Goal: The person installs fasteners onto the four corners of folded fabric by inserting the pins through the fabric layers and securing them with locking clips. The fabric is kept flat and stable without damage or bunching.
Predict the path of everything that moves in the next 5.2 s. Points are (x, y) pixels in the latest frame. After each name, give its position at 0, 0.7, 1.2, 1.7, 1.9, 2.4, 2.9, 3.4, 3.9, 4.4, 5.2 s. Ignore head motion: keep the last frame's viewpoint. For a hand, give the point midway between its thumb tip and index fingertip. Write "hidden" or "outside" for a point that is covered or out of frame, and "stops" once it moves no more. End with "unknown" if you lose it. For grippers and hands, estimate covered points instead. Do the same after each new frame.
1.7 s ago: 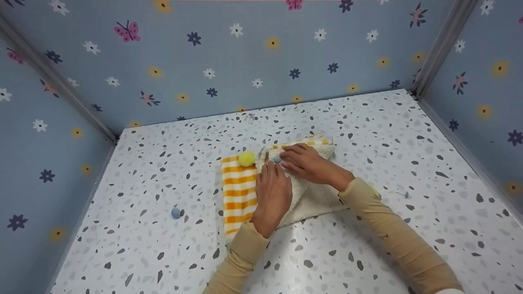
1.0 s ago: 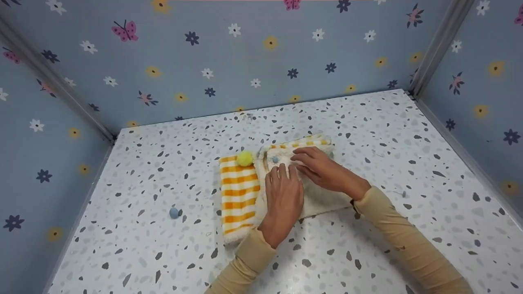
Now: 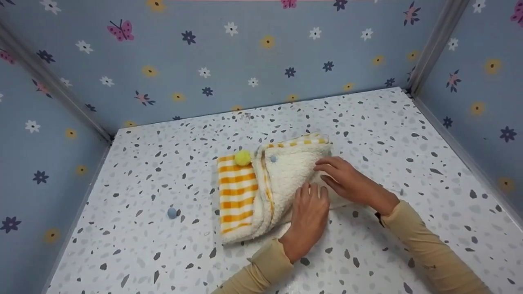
small metal pin: (399, 193) (399, 193) hidden hidden hidden hidden hidden hidden hidden hidden (362, 179)
left hand: (314, 190) (323, 197) (324, 198) (325, 192) (326, 194) (321, 188) (321, 182) (324, 179) (324, 176) (323, 173) (321, 171)
right hand: (313, 171) (329, 181) (345, 185) (355, 187) (362, 189) (383, 191) (396, 192) (394, 196) (385, 194) (375, 189) (355, 178)

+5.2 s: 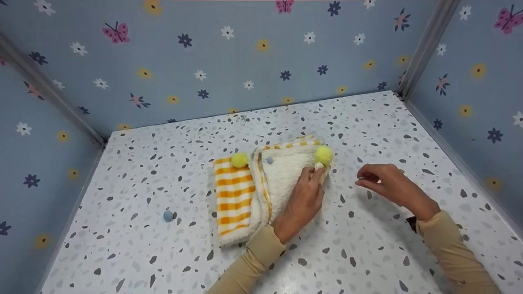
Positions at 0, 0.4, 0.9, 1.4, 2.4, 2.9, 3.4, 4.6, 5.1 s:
small metal pin: (358, 179) (343, 175) (331, 174) hidden hidden hidden hidden hidden hidden
left hand: (317, 172) (315, 170) (310, 166) (310, 166) (313, 166) (316, 169) (310, 181) (268, 184) (217, 184)
right hand: (350, 179) (338, 175) (328, 175) (322, 177) (316, 175) (316, 166) (317, 173) (317, 177) (319, 178)

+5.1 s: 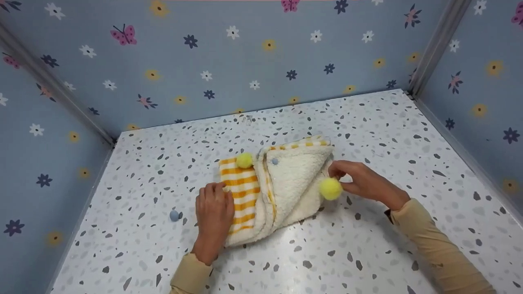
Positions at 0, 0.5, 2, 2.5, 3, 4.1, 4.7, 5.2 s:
round blue fastener: (174, 216) hidden hidden (279, 171) (309, 173) (320, 179) (322, 181) (336, 191)
left hand: (222, 185) (184, 201) (227, 171) (278, 165) (306, 168) (318, 174) (323, 176) (338, 183)
right hand: (325, 179) (326, 181) (326, 183) (326, 183) (325, 184) (323, 184) (326, 183) (338, 189)

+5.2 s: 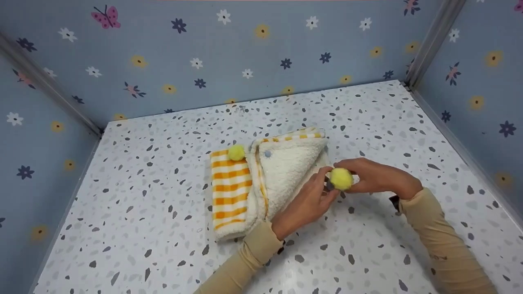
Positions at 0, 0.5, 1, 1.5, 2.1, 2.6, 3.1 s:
round blue fastener: (329, 185) (335, 189) (341, 194) stops
left hand: (332, 176) (341, 190) (317, 174) (260, 148) (253, 150) (263, 152) (285, 160)
right hand: (332, 182) (339, 195) (327, 178) (300, 153) (278, 141) (284, 147) (307, 159)

